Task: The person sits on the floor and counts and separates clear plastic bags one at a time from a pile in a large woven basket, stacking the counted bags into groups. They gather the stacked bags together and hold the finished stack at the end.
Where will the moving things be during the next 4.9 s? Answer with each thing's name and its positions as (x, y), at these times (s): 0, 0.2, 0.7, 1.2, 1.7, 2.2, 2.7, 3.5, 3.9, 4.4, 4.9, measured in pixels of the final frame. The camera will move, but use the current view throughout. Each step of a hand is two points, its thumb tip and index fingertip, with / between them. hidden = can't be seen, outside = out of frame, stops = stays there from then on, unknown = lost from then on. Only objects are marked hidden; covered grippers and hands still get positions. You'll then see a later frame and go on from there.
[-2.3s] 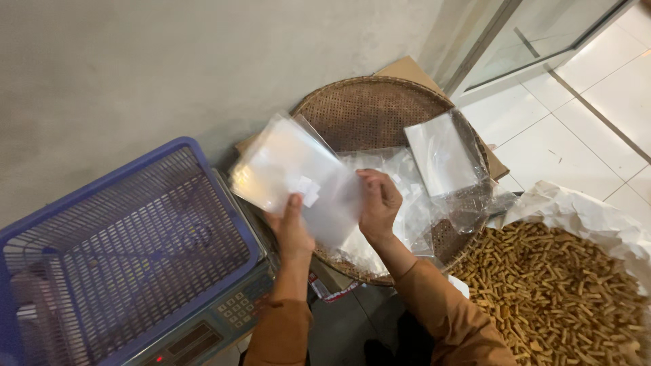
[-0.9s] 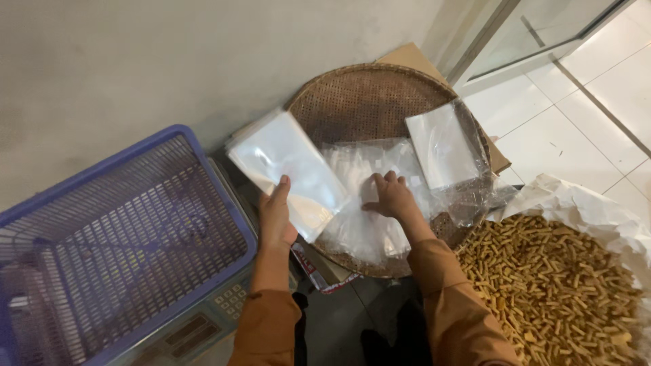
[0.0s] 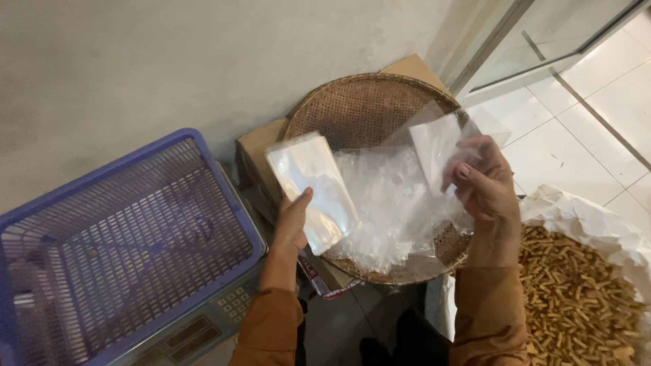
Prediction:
stack of clear plastic bags: (312, 191) (332, 201) (350, 209) (333, 194) (299, 182) (340, 208) (345, 207) (340, 192) (340, 185) (342, 204) (336, 195)
single clear plastic bag: (432, 163) (420, 198) (384, 187) hidden hidden hidden hidden hidden hidden hidden hidden
single clear plastic bag: hidden hidden hidden hidden hidden hidden hidden (385, 132) (390, 124) (446, 134) hidden
left hand: (311, 188)/(307, 179) (327, 198)/(326, 188) (337, 201)/(341, 192) (330, 197)/(330, 188) (297, 188)/(289, 173) (327, 198)/(317, 186) (328, 199)/(323, 193) (329, 192)/(326, 176) (335, 190)/(314, 167) (335, 201)/(326, 190) (324, 180)/(303, 166)
right hand: (462, 168)/(464, 147) (433, 184)/(428, 162) (381, 174)/(396, 143) (351, 174)/(373, 136) (360, 209)/(391, 180) (388, 193)/(401, 180) (372, 177)/(377, 181) (357, 192)/(356, 174) (352, 183)/(357, 155) (465, 138)/(456, 131) (343, 184)/(364, 152)

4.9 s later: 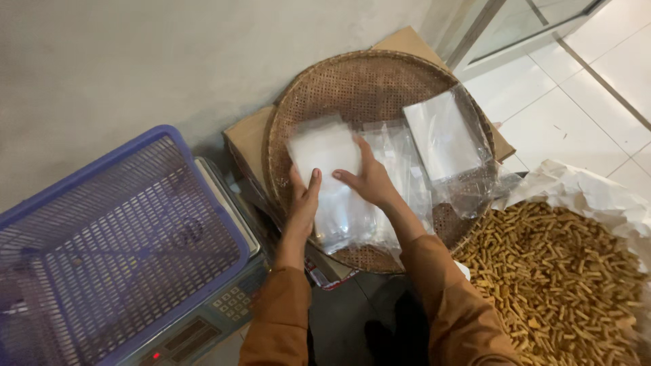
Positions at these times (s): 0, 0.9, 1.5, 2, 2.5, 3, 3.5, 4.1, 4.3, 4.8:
stack of clear plastic bags: (332, 183) (320, 190) (350, 195) (350, 193) (362, 191) (355, 192) (350, 180) (322, 166) stops
left hand: (318, 169)/(296, 155) (313, 187)/(294, 168) (341, 192)/(323, 172) (347, 197)/(339, 186) (349, 200)/(338, 181) (350, 194)/(323, 179) (339, 183)/(332, 176) (317, 171)/(318, 159) (307, 169)/(317, 158) (309, 169)/(321, 158)
right hand: (338, 172)/(358, 136) (370, 165)/(383, 161) (373, 165)/(383, 166) (375, 169)/(398, 156) (369, 174)/(387, 176) (360, 176)/(364, 161) (363, 189)/(362, 173) (409, 150)/(389, 145) (443, 127)/(415, 123) (411, 147)/(405, 145)

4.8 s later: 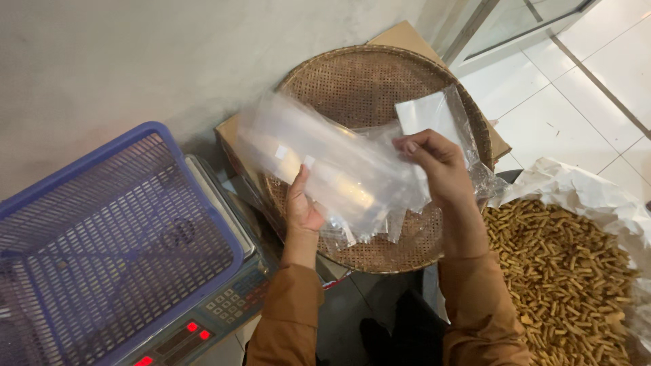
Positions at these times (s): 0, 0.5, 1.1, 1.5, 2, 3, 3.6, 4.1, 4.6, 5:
stack of clear plastic bags: (317, 168) (333, 172) (359, 197) (334, 173) (329, 172) (312, 168) (322, 165) (348, 148) (358, 150) (376, 183)
single clear plastic bag: hidden hidden hidden (399, 177) (436, 136) hidden hidden hidden hidden hidden
left hand: (304, 167)/(316, 156) (323, 172)/(328, 162) (348, 192)/(345, 184) (319, 173)/(325, 163) (314, 171)/(319, 162) (306, 166)/(298, 160) (320, 164)/(312, 157) (365, 188)/(360, 177) (355, 189)/(354, 178) (357, 214)/(346, 184)
right hand: (408, 146)/(402, 143) (580, 170)/(582, 162) (371, 152)/(379, 131) (408, 184)/(404, 181) (512, 145)/(506, 141) (419, 166)/(391, 159) (403, 187)/(392, 173) (414, 187)/(408, 165) (410, 199)/(412, 160) (375, 204)/(379, 193)

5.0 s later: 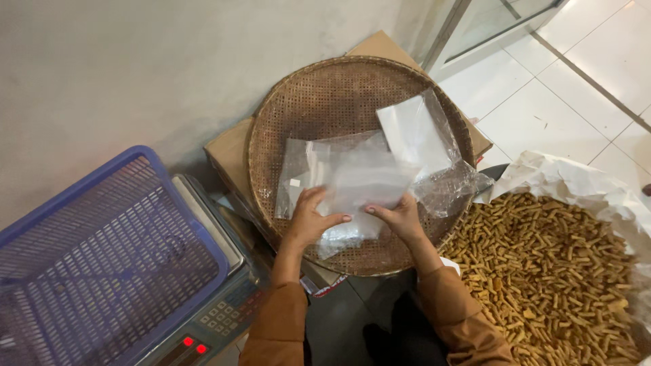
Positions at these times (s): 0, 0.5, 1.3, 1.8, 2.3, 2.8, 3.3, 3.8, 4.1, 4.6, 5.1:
stack of clear plastic bags: (364, 188) (354, 207) (351, 187) (356, 190) (360, 188) (369, 190) (352, 193) (370, 198) (400, 206) (452, 277) (462, 257)
left hand: (348, 220)/(335, 191) (340, 228)/(319, 177) (332, 190)/(314, 171) (339, 194)/(322, 171) (350, 202)/(328, 175) (352, 198)/(345, 193) (348, 198)/(343, 185) (356, 202)/(345, 182) (355, 204)/(344, 176) (408, 229)/(400, 220) (423, 197)/(420, 187)
right hand: (366, 209)/(368, 197) (356, 218)/(368, 188) (346, 200)/(351, 190) (350, 201)/(369, 175) (359, 201)/(387, 167) (358, 202)/(392, 141) (342, 215)/(345, 167) (387, 193)/(381, 186) (438, 211)/(439, 196) (474, 307)/(474, 298) (482, 289)/(479, 285)

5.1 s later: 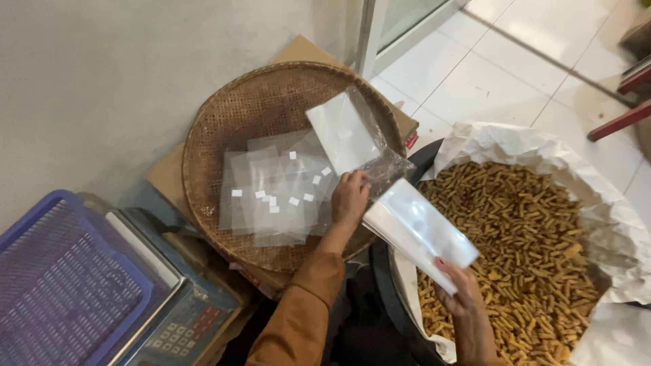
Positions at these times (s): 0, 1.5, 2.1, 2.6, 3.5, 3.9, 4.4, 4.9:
stack of clear plastic bags: (420, 234) (388, 214) (392, 206) (388, 207) (366, 223) (381, 215) (372, 205) (357, 186)
wrapped pack of plastic bags: (349, 137) (328, 149) (329, 147) (331, 148) (315, 159) (319, 158) (332, 178) (351, 186)
left hand: (369, 185)/(365, 175) (361, 189)/(356, 173) (359, 187)/(356, 183) (345, 185)/(343, 186) (354, 184)/(359, 175) (362, 194)/(362, 183) (383, 226)/(382, 215) (401, 240)/(401, 234)
right hand: (442, 260)/(440, 257) (394, 233)/(393, 225) (402, 227)/(402, 221) (396, 228)/(399, 221) (376, 237)/(377, 228) (392, 239)/(391, 234) (389, 238)/(388, 229) (371, 233)/(364, 206)

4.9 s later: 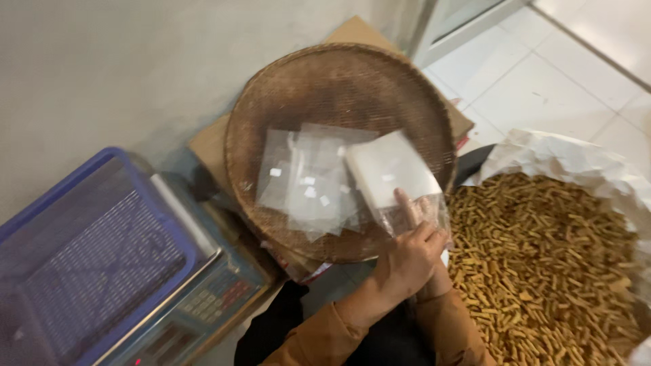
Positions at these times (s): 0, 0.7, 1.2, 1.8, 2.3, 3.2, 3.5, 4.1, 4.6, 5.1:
wrapped pack of plastic bags: (395, 181) (341, 205) (385, 273) (425, 307) (443, 338) (550, 343) (395, 341) (375, 287) hidden hidden
left hand: (439, 244)/(440, 238) (298, 212)/(306, 198) (352, 265)/(345, 247) (395, 288)/(384, 271) (430, 318)/(415, 295) (358, 273)/(354, 265) (318, 271)/(312, 264) (314, 249)/(313, 241) (334, 222)/(334, 217) (315, 220)/(315, 215)
right hand: (403, 231)/(401, 203) (364, 240)/(369, 234) (472, 330)/(456, 317) outside (469, 360)/(466, 331) outside/(565, 355) (421, 340)/(417, 336) (362, 301)/(369, 310) (338, 185)/(346, 158) (333, 162)/(330, 151)

